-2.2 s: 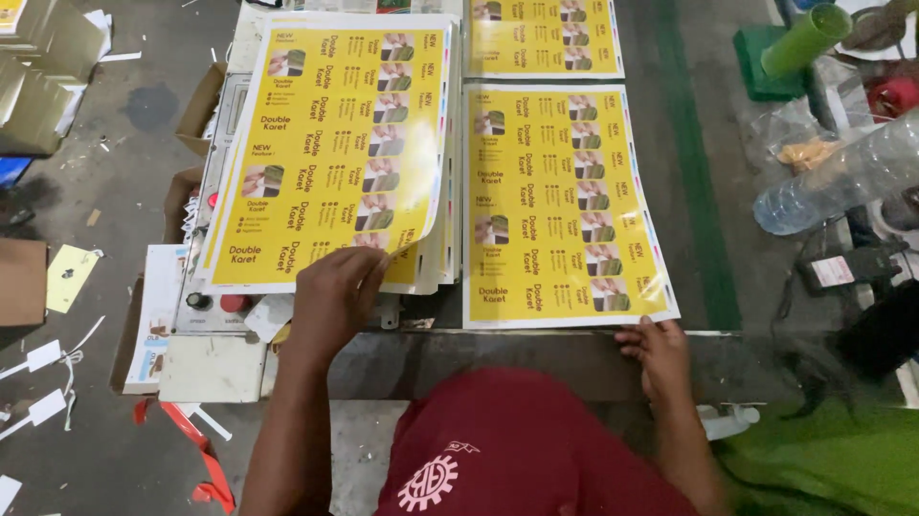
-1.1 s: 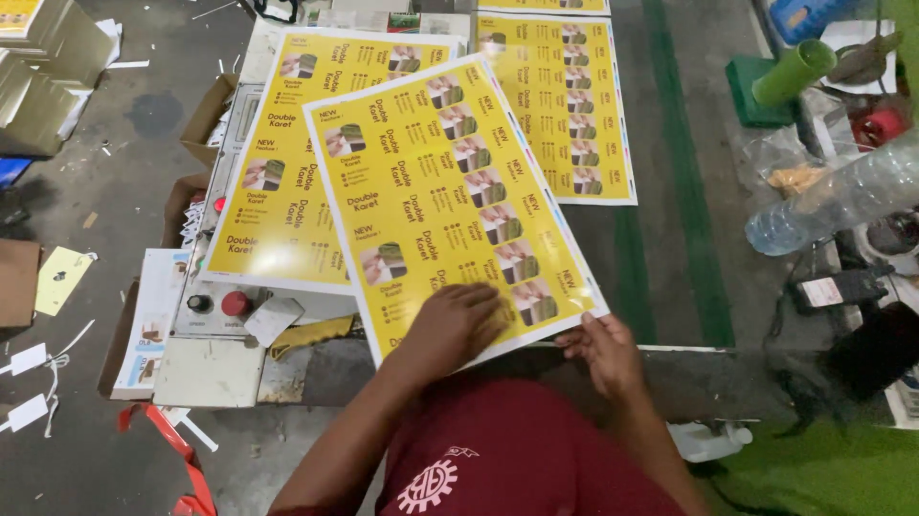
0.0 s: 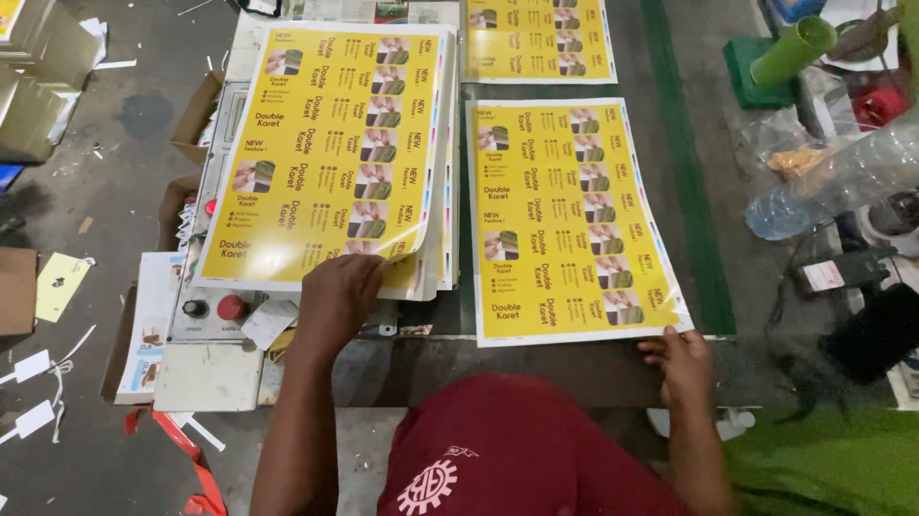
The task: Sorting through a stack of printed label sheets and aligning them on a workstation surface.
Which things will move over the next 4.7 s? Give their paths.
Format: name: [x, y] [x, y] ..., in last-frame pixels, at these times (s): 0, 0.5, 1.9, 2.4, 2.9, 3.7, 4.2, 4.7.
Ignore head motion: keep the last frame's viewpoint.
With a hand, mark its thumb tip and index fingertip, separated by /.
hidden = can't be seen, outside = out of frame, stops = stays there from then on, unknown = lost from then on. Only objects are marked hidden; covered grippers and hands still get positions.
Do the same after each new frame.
yellow printed label sheet: [572, 219] [549, 160] [543, 13] [543, 13] [543, 13] [543, 13] hidden hidden
yellow printed label sheet: [330, 155] [326, 152] [459, 223] [566, 203] [549, 131] outside stops
yellow printed label sheet: hidden hidden [291, 168] [291, 168] [383, 137] [455, 186] [584, 209] [566, 161]
yellow printed label sheet: hidden hidden hidden hidden hidden [292, 132] [292, 132] [366, 135]
left hand: [383, 272]/[382, 268] [375, 270]/[375, 270] [450, 313]/[453, 293] [400, 297]/[394, 278] [380, 286]/[379, 287] [506, 333]/[503, 310] [427, 307]/[406, 261] [396, 296]/[398, 279]
right hand: [673, 330]/[671, 325] [634, 262]/[631, 258] [608, 308]/[605, 306] [667, 310]/[668, 302] [622, 213]/[620, 213] [544, 313]/[531, 307] [680, 333]/[678, 323] [633, 261]/[632, 254]

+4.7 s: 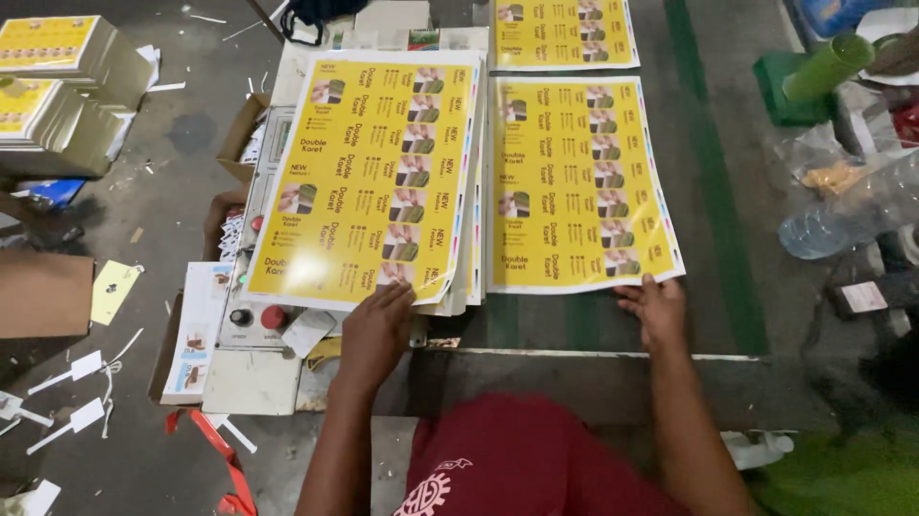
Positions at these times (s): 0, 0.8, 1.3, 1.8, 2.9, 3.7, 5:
yellow printed label sheet: [577, 181] [709, 63] [709, 63] [709, 63] [709, 63] hidden hidden
yellow printed label sheet: [373, 175] [557, 217] [593, 226] [618, 215] [767, 74] stops
yellow printed label sheet: hidden [388, 172] [388, 172] [388, 172] [510, 233] [631, 239] [642, 9]
yellow printed label sheet: hidden hidden hidden hidden [342, 186] [413, 162] [549, 228]
left hand: [411, 311]/[413, 295] [549, 343]/[549, 335] [445, 306]/[421, 269] [415, 315]/[420, 290] [533, 346]/[532, 324] [407, 286]/[408, 283] [508, 322]/[512, 302]
right hand: [652, 276]/[651, 268] [532, 335]/[520, 322] [674, 319]/[685, 309] [662, 317]/[664, 312] [584, 329]/[571, 326] [669, 354]/[664, 351] [633, 320]/[627, 315]

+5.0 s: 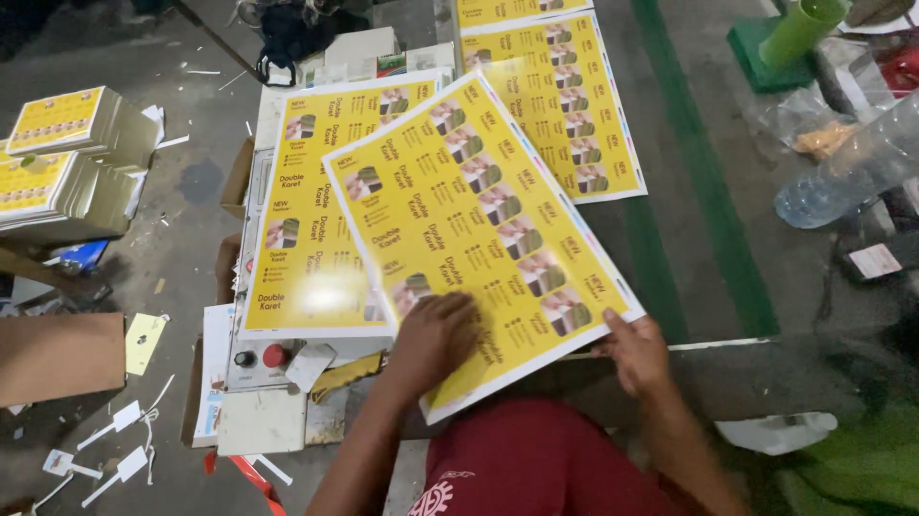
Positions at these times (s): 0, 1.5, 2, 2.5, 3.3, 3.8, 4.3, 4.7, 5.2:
yellow printed label sheet: [474, 241] [504, 51] [504, 51] [504, 51] [504, 51] [504, 51] [504, 51] hidden hidden
yellow printed label sheet: [309, 215] [338, 188] [421, 241] [544, 234] [568, 204] [503, 60] stops
yellow printed label sheet: hidden [399, 265] [399, 265] [399, 265] [344, 202] [349, 199] [433, 237] [553, 223] [559, 234]
yellow printed label sheet: hidden hidden hidden hidden hidden [433, 276] [433, 276] [355, 205] [352, 198]
left hand: [474, 333]/[477, 312] [340, 287]/[344, 284] [549, 352]/[543, 336] [420, 345]/[399, 294] [394, 320]/[391, 314] [387, 303]/[392, 294] [524, 363]/[518, 337] [421, 357]/[407, 302] [382, 311]/[384, 303]
right hand: [613, 313]/[608, 309] [654, 288]/[672, 277] [553, 325]/[546, 340] [683, 323]/[678, 323] [674, 296]/[670, 295] [622, 314]/[620, 298] [572, 327]/[562, 318] [685, 323]/[683, 314] [683, 335]/[678, 334]

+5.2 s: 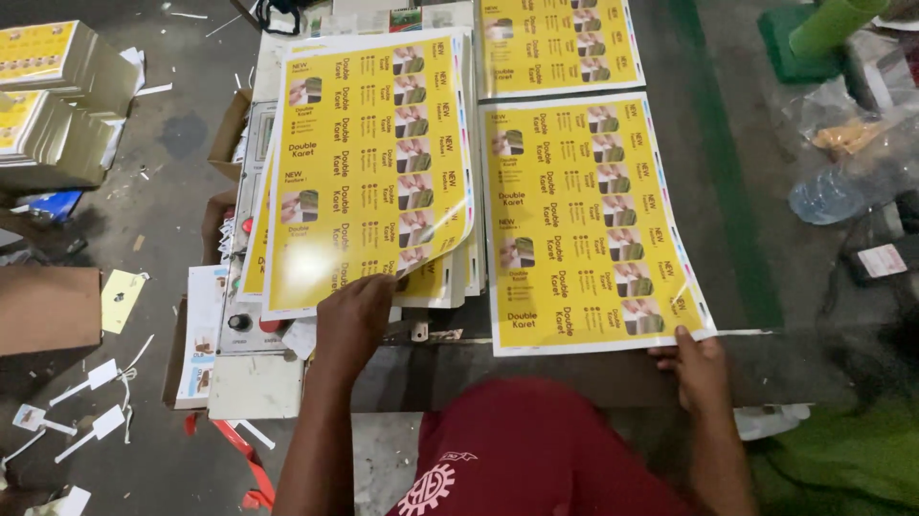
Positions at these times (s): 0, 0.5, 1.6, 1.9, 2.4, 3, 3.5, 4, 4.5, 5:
yellow printed label sheet: [589, 222] [557, 46] [557, 46] [557, 46] [557, 46] [557, 46] [557, 46] hidden hidden hidden
yellow printed label sheet: [373, 169] [380, 185] [620, 217] [627, 230] [608, 213] [565, 135] [516, 54] stops
yellow printed label sheet: [256, 251] [256, 251] [256, 251] [356, 170] [358, 177] [316, 181] [401, 236] [508, 215] [606, 217] [572, 146]
left hand: [392, 290]/[394, 281] [411, 294]/[412, 288] [416, 324]/[408, 270] [397, 290]/[401, 284] [395, 278]/[383, 285] [316, 268]/[318, 262] [536, 332]/[533, 324] [472, 316]/[473, 297] [423, 326]/[416, 282] [399, 319]/[408, 305]
right hand: [684, 331]/[679, 330] [666, 303]/[676, 292] [703, 328]/[701, 328] [707, 345]/[705, 344] [669, 328]/[669, 322] [632, 233]/[634, 228] [550, 336]/[540, 331] [641, 306]/[635, 305] [710, 324]/[708, 318] [660, 226]/[659, 224]

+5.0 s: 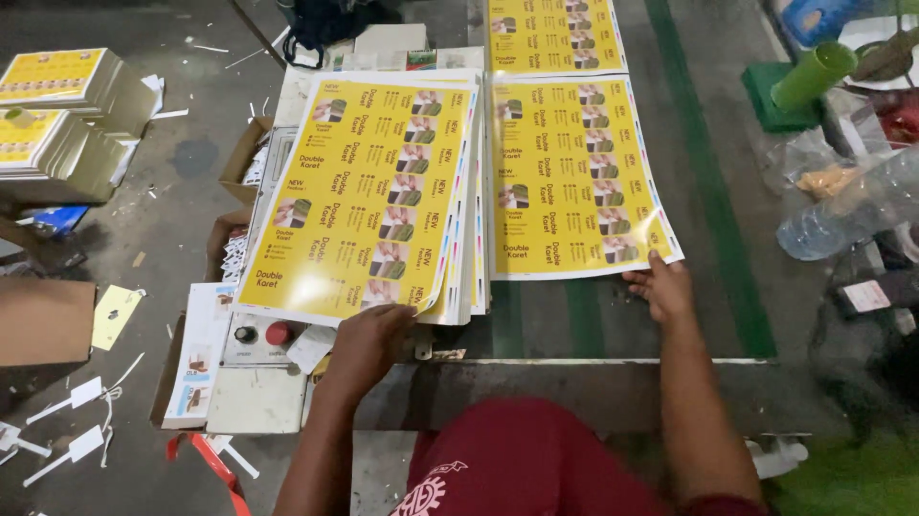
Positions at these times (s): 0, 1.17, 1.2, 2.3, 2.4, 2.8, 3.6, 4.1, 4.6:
yellow printed label sheet: [574, 175] [541, 9] [541, 9] [541, 9] [541, 9] [541, 9] hidden hidden hidden
yellow printed label sheet: [365, 195] [407, 261] [417, 256] [565, 163] [563, 152] [554, 74] stops
yellow printed label sheet: hidden [290, 224] [290, 224] [365, 194] [365, 191] [370, 181] [596, 232] [571, 194] [572, 49]
yellow printed label sheet: hidden hidden hidden hidden hidden [267, 245] [267, 245] [370, 200] [431, 231]
left hand: [406, 332]/[415, 318] [479, 351]/[476, 327] [471, 345]/[467, 321] [395, 326]/[392, 325] [390, 323]/[394, 319] [425, 301]/[430, 291] [418, 341]/[415, 298] [408, 313]/[411, 308] [514, 342]/[513, 340]
right hand: [656, 253]/[655, 252] [566, 322]/[556, 311] [575, 320]/[565, 308] [657, 242]/[675, 229] [656, 230]/[680, 224] [558, 312]/[553, 297] [685, 341]/[684, 338] [638, 288]/[639, 282] [559, 344]/[556, 323]

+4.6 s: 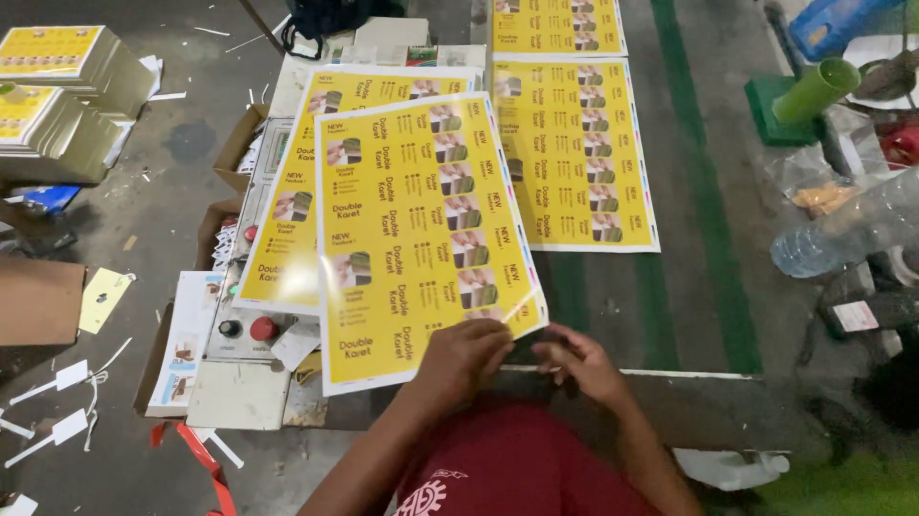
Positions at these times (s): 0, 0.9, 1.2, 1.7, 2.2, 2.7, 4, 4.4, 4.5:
yellow printed label sheet: [424, 236] [601, 262] [600, 255] [581, 195] [551, 2] stops
yellow printed label sheet: [290, 201] [290, 201] [290, 201] [373, 195] [401, 223] [479, 237] [579, 205] [574, 167] [574, 148]
yellow printed label sheet: hidden hidden hidden hidden [296, 207] [296, 207] [375, 179] [371, 151] [371, 141]
left hand: [507, 347]/[506, 345] [428, 336]/[422, 298] [426, 324]/[424, 300] [414, 323]/[422, 315] [470, 337]/[468, 333] [508, 371]/[510, 345] [423, 313]/[419, 312] [423, 314]/[428, 313] [422, 319]/[420, 311]
right hand: [553, 349]/[551, 327] [699, 371]/[697, 367] [686, 371]/[683, 365] [649, 285]/[647, 279] [582, 340]/[579, 322] [596, 339]/[592, 333] [657, 307]/[657, 305] [650, 267]/[649, 263] [646, 243]/[641, 238]

